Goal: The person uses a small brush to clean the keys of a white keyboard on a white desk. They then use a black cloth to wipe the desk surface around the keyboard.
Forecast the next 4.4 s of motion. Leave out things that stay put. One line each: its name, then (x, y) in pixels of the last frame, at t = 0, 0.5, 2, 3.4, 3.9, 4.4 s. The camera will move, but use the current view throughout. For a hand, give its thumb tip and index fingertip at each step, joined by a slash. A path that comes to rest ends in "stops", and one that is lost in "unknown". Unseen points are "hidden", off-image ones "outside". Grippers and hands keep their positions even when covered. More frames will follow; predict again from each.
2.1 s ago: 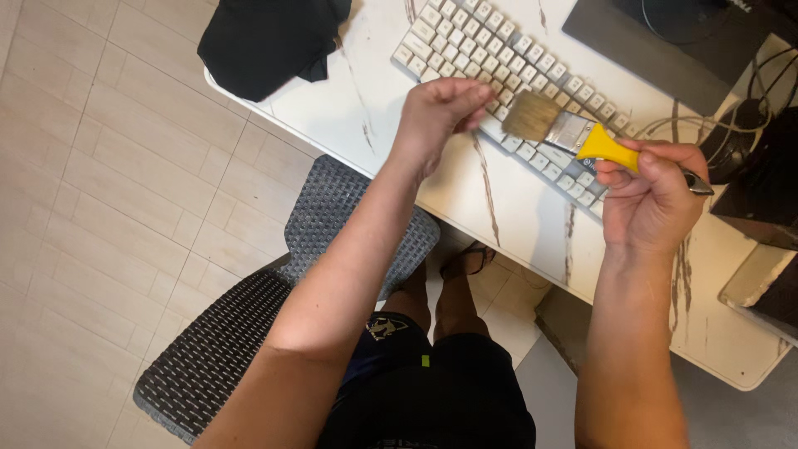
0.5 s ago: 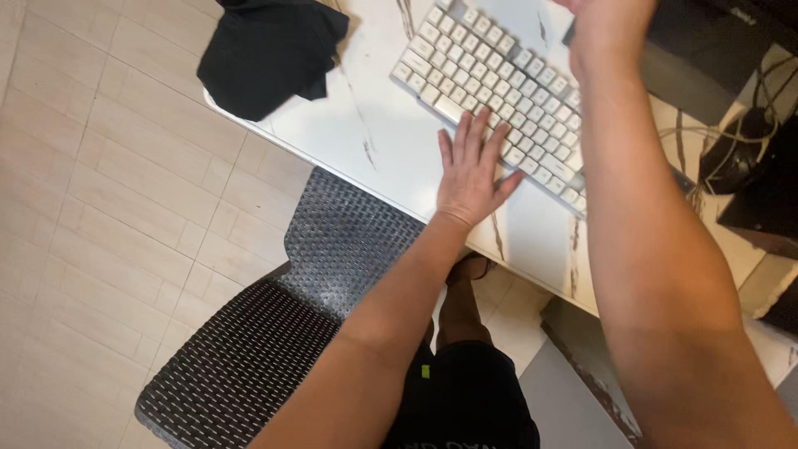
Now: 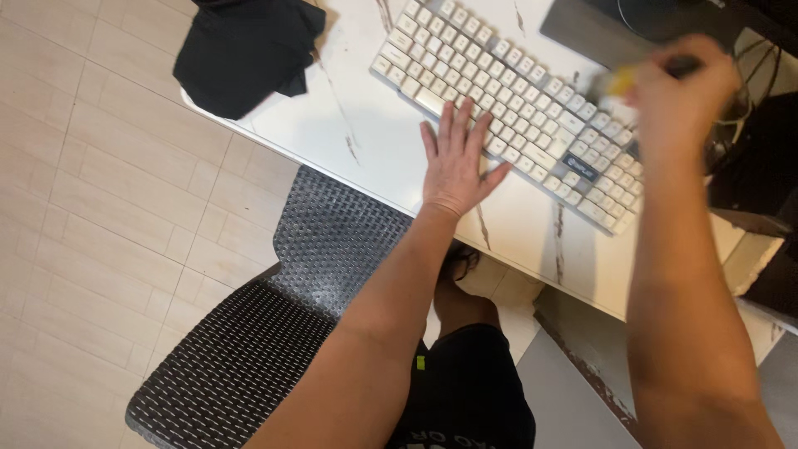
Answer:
yellow-handled paintbrush: (622, 82) (649, 115) (643, 124) (626, 180) (670, 161) (677, 164)
left hand: (509, 167)/(483, 114) (512, 170)/(483, 115) (518, 167)/(485, 106) (522, 164)/(526, 169) (476, 75)/(487, 82) (499, 35)/(491, 5)
right hand: (645, 58)/(657, 54) (678, 92)/(682, 85) (662, 118)/(659, 113) (685, 189)/(679, 185) (722, 177)/(721, 175) (720, 177)/(719, 180)

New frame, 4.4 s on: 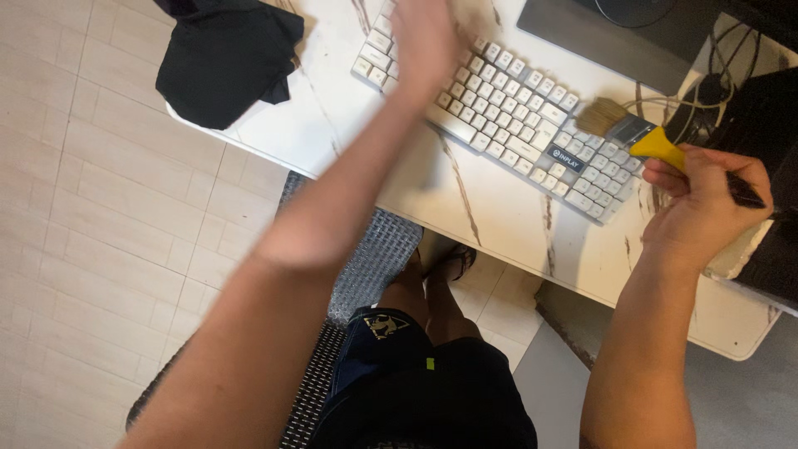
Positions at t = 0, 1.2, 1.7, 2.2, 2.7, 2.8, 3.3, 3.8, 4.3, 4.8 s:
yellow-handled paintbrush: (653, 143) (624, 124) (636, 135) (637, 139) (659, 148) (640, 153) (607, 139) (599, 144) (617, 132) (630, 133)
left hand: (459, 27)/outside (530, 180)/(518, 136) (535, 179)/(520, 136) stops
right hand: (699, 153)/(698, 157) (651, 109)/(652, 105) (662, 120)/(666, 115) (667, 119)/(672, 116) (683, 124)/(687, 122) (669, 131)/(675, 122) (628, 150)/(629, 136) (619, 167)/(621, 143) (647, 150)/(655, 144) (652, 137)/(660, 122)

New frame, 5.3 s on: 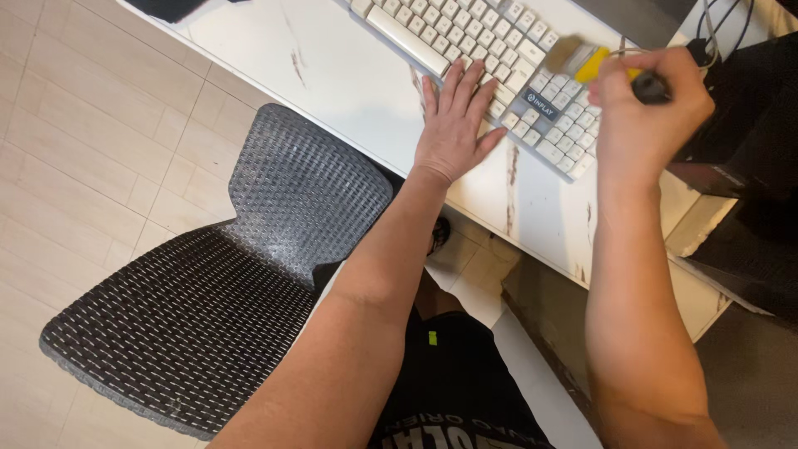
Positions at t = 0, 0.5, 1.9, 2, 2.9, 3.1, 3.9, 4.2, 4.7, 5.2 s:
yellow-handled paintbrush: (594, 65) (533, 115) (419, 69) (398, 38) (594, 134) (561, 120) (605, 90) (576, 110) (606, 98) (579, 130)
left hand: (506, 130)/(491, 79) (497, 140)/(490, 81) (372, 93)/(341, 41) (369, 87)/(339, 37) (440, 94)/(399, 17) (444, 86)/(401, 16) (447, 94)/(404, 26) (446, 91)/(402, 22) (447, 90)/(405, 20) (448, 88)/(404, 16)
right hand: (611, 63)/(618, 64) (561, 97)/(569, 100) (440, 75)/(441, 73) (418, 42)/(420, 42) (624, 131)/(641, 136) (580, 137)/(595, 125) (627, 95)/(638, 103) (598, 118)/(611, 119) (615, 121)/(622, 118) (597, 140)/(600, 136)

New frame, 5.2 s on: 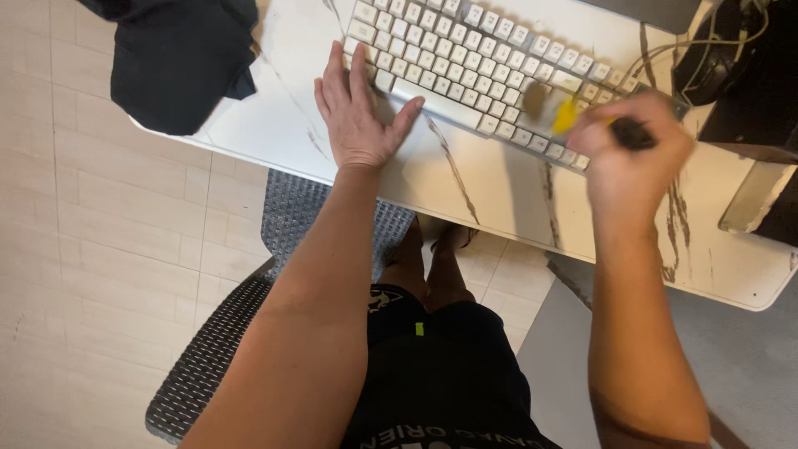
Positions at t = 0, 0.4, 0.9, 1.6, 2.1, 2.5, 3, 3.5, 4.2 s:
yellow-handled paintbrush: (567, 115) (551, 131) (569, 122) (551, 103) (507, 62) (411, 25) outside outside (469, 31)
right hand: (592, 121)/(593, 117) (585, 125)/(586, 119) (603, 122)/(604, 122) (565, 118)/(577, 95) (517, 73)/(522, 47) (424, 26)/(421, 6) outside outside (480, 31)/(483, 11)

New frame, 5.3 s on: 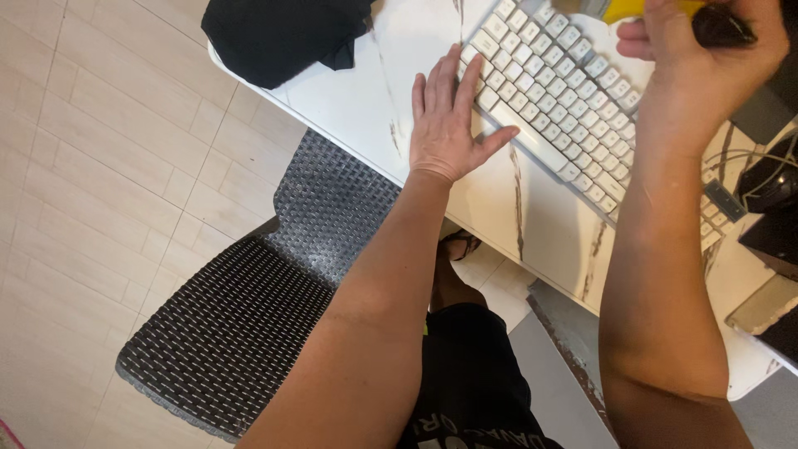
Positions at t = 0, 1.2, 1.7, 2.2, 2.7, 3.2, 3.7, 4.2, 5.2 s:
yellow-handled paintbrush: (623, 7) (545, 80) (592, 84) (555, 62) (531, 67) (511, 43) (526, 62) (495, 68) (535, 144)
left hand: (518, 133)/(475, 55) (519, 145)/(462, 48) (520, 143)/(455, 48) (522, 140)/(454, 48) (520, 126)/(452, 51) (521, 127)/(443, 48) (521, 126)/(452, 46) (521, 126)/(448, 46) (456, 111)/(441, 35)
right hand: outside (579, 55)/(594, 68) (629, 61)/(647, 64) (590, 32)/(602, 37) (569, 49)/(585, 51) (551, 28)/(559, 30) (540, 81)/(542, 54) (509, 67)/(516, 52) (538, 165)/(546, 157)

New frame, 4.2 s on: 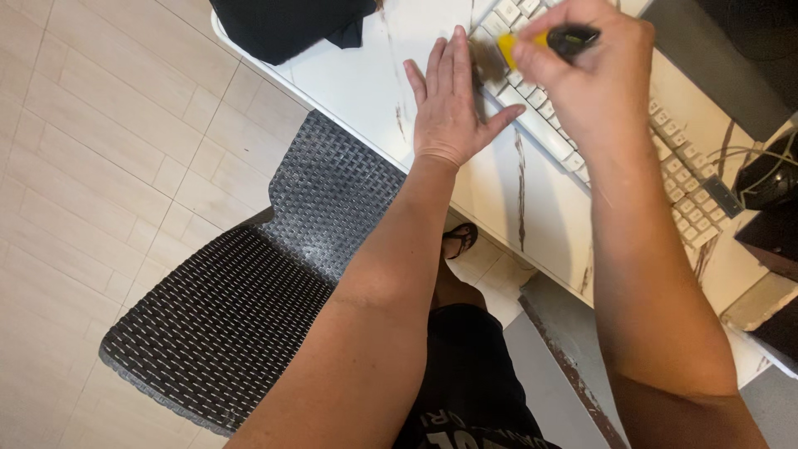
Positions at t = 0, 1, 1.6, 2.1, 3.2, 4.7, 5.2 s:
yellow-handled paintbrush: (510, 49) (544, 130) (583, 191) (545, 151) (523, 120) (574, 110) (550, 101)
left hand: (525, 116)/(455, 32) (460, 100)/(449, 21) (488, 117)/(445, 30) (492, 130)/(449, 42) stops
right hand: (524, 48)/(532, 33) (546, 151)/(555, 143) (583, 214)/(595, 208) (557, 169)/(567, 164) (548, 141)/(554, 134) (609, 127)/(613, 126) (585, 111)/(590, 110)

